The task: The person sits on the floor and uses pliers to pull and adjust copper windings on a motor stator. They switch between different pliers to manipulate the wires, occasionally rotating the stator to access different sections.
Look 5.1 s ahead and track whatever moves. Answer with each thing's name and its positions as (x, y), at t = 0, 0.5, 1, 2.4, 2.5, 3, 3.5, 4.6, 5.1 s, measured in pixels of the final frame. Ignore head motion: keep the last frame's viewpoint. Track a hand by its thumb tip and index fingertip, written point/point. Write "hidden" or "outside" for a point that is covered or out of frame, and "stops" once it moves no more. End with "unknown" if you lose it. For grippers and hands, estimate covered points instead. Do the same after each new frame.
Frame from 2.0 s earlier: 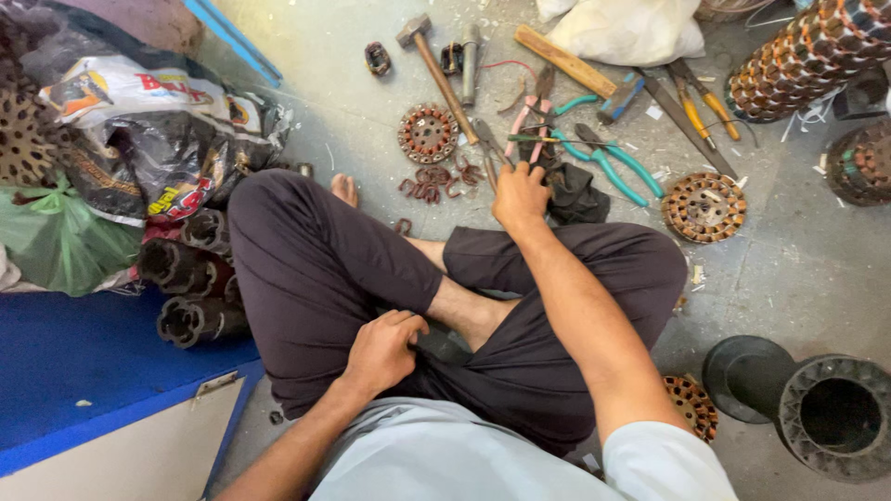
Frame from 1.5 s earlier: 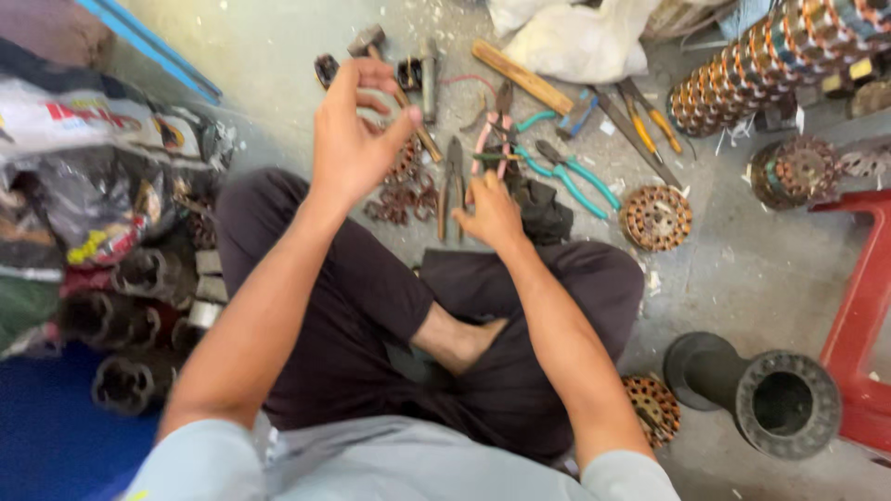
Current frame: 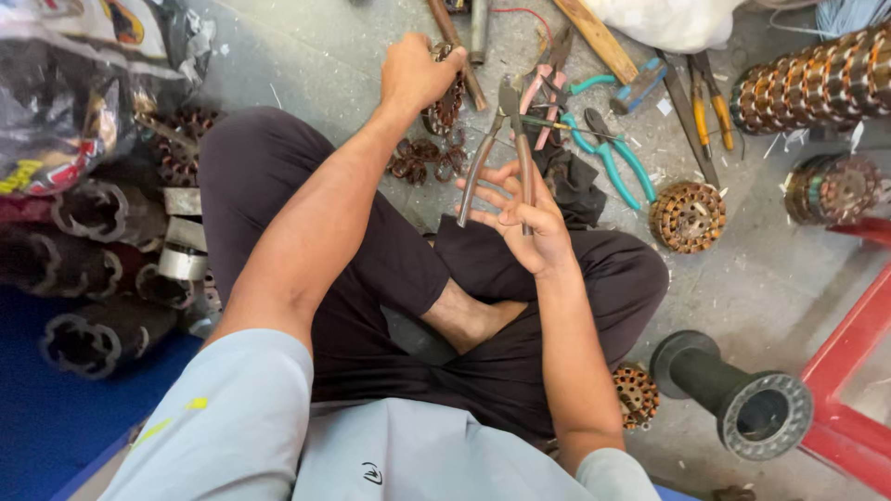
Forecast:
round motor stator with copper windings: (444, 92) outside (438, 14) (446, 59) (456, 54) (453, 40) (455, 40) (442, 35) (448, 60)
brown-handled cutting pliers: (503, 143) (468, 142) (433, 145) (425, 174) (423, 178) (438, 170) (438, 173) (443, 156) (429, 183)
left hand: (464, 52)/(431, 60) outside outside (412, 28)/(485, 27) (424, 26)/(492, 19) (415, 10)/(506, 7) (427, 12)/outside outside (394, 22)/(493, 27)
right hand: (506, 220)/(502, 167) (504, 252)/(471, 194) (528, 219)/(446, 178) (420, 246)/(406, 232) (402, 235)/(397, 222) (446, 188)/(433, 189) (419, 198)/(434, 205) (505, 232)/(458, 190) (433, 253)/(431, 223)

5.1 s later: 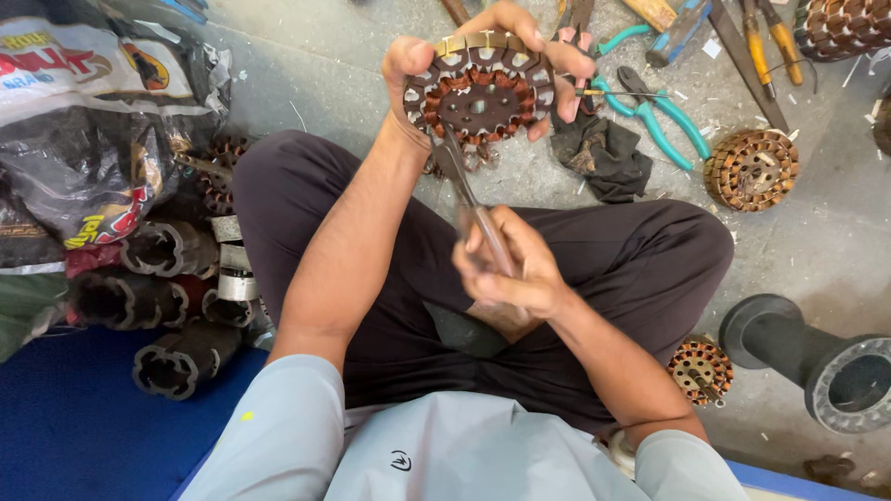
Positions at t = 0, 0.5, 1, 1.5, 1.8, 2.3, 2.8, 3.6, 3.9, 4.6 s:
round motor stator with copper windings: (479, 92) (458, 51) (459, 45) (472, 80) (474, 85) (468, 98) (498, 118) (469, 77) (490, 117) (467, 65)
brown-handled cutting pliers: (471, 206) (475, 175) (486, 188) (476, 199) (472, 196) (463, 199) (461, 207) (469, 187) (473, 201) (485, 187)
left hand: (413, 56)/(528, 37) (392, 6)/outside outside outside/(552, 38) (442, 3)/(552, 56) (443, 44)/(536, 75) (477, 96)/(557, 86) (398, 29)/(523, 7) (455, 112)/(535, 105) (422, 11)/(483, 0)
right hand: (485, 283)/(478, 246) (514, 271)/(481, 214) (586, 252)/(498, 217) (625, 238)/(493, 212) (599, 267)/(487, 215) (493, 252)/(449, 202) (431, 278)/(457, 264) (475, 225)/(455, 222) (479, 228)/(463, 233) (495, 213)/(470, 220)

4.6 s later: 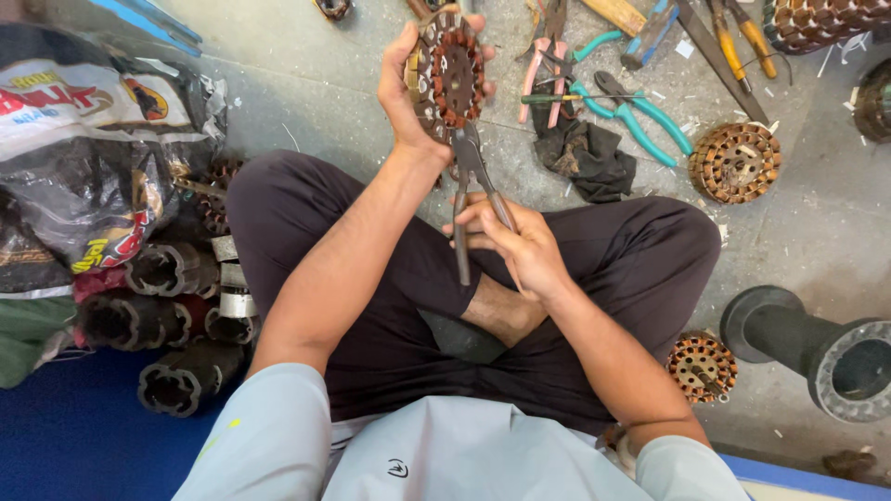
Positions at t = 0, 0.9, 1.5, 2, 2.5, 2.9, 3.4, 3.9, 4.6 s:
round motor stator with copper windings: (448, 74) (461, 65) (478, 80) (469, 67) (459, 67) (459, 83) (479, 77) (450, 64) (444, 59)
brown-handled cutting pliers: (475, 188) (464, 191) (477, 186) (477, 187) (464, 183) (459, 191) (480, 192) (476, 181) (497, 159)
left hand: (401, 28)/(457, 13) (387, 25)/(483, 23) (408, 46)/(498, 43) (385, 40)/(480, 30) (369, 53)/(480, 43) (357, 72)/(466, 34) (425, 82)/(514, 44) (420, 53)/(459, 24) (408, 29)/(444, 24)
right hand: (486, 212)/(464, 221) (527, 270)/(464, 214) (535, 260)/(478, 189) (521, 249)/(467, 192) (466, 249)/(437, 206) (470, 239)/(463, 214) (471, 206)/(468, 247) (484, 204)/(472, 227) (536, 181)/(517, 207)

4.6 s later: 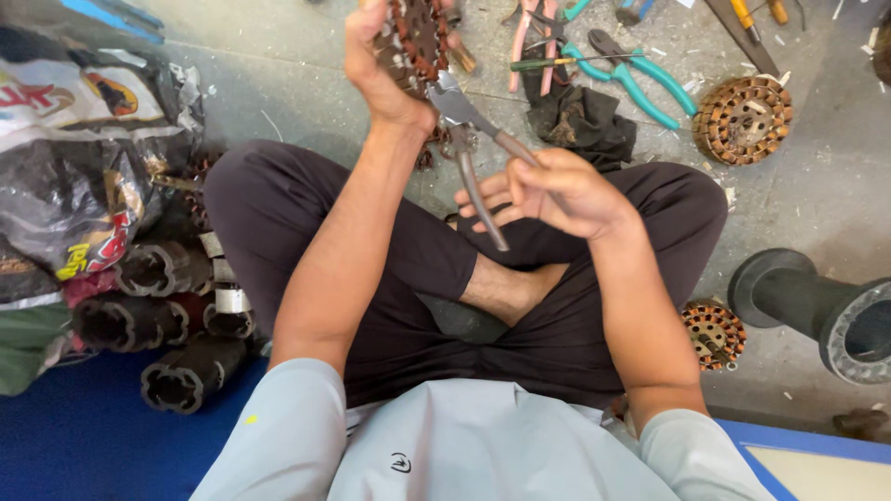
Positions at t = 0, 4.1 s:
round motor stator with copper windings: (414, 38) (359, 58)
teal-handled pliers: (635, 74) (329, 198)
left hand: (370, 7)/outside (326, 70)/outside
right hand: (520, 165)/(503, 194) (378, 228)/(360, 209)

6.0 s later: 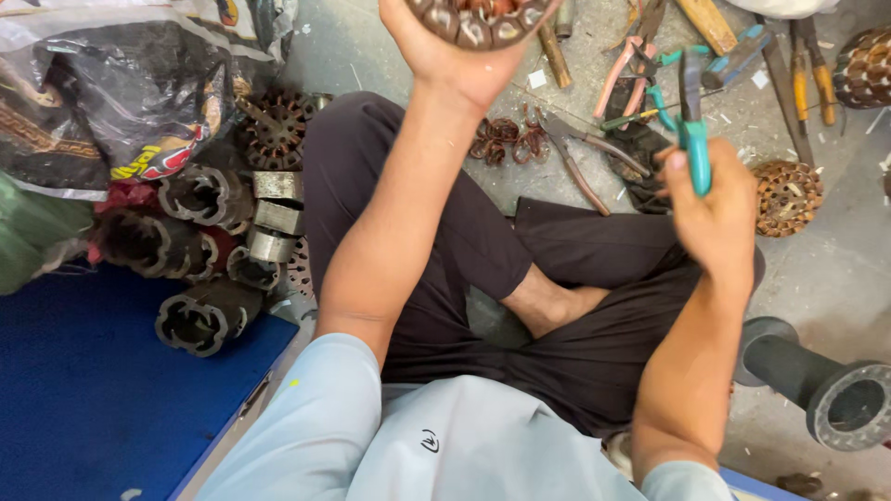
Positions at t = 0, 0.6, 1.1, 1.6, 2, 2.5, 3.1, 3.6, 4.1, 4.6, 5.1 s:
round motor stator with copper windings: (480, 14) (481, 6) outside (521, 4) (509, 2) (529, 12) (558, 34) (572, 57) (573, 76) (570, 85) (575, 101)
brown-handled cutting pliers: (574, 147) (574, 147) (574, 147) (566, 152) (606, 122) (706, 169) (546, 180) (545, 180) (538, 185) (524, 194) (523, 194)
teal-handled pliers: (693, 125) (709, 147) stops
right hand: (677, 163)/(676, 170) (680, 184)/(737, 143) (521, 367)/(487, 336) (575, 198)/(584, 175) (591, 209)/(613, 180) (630, 253)/(646, 205) (655, 286)/(537, 180) (695, 258)/(546, 170) (691, 249)/(537, 176) (606, 265)/(514, 197) (519, 242)/(463, 245)

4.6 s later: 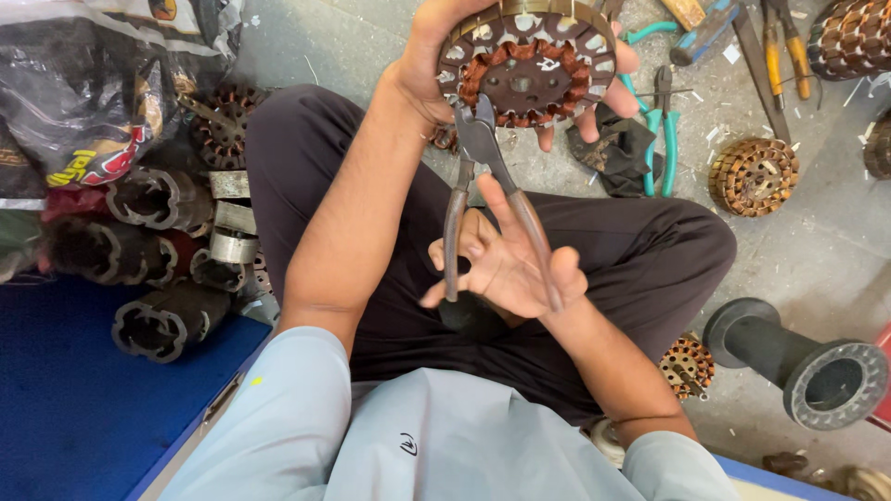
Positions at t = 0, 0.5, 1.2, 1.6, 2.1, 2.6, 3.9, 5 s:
round motor stator with copper windings: (526, 67) (537, 83) (489, 11) (500, 20) (461, 17) (488, 34) (515, 72) (526, 56)
brown-handled cutting pliers: (486, 184) (489, 183) (514, 147) (521, 156) (489, 155) (500, 167) (511, 187) (502, 169)
left hand: outside/(608, 60) (535, 43)/(606, 69) outside outside (404, 40)/(455, 2) (397, 6)/(461, 12) outside/(525, 10) (498, 0)/(569, 29)
right hand: (579, 252)/(484, 186) (494, 231)/(439, 236) (511, 188)/(511, 199) (583, 287)/(529, 222) (478, 259)/(491, 199) (498, 265)/(510, 226) (664, 270)/(507, 207) (466, 227)/(486, 228)

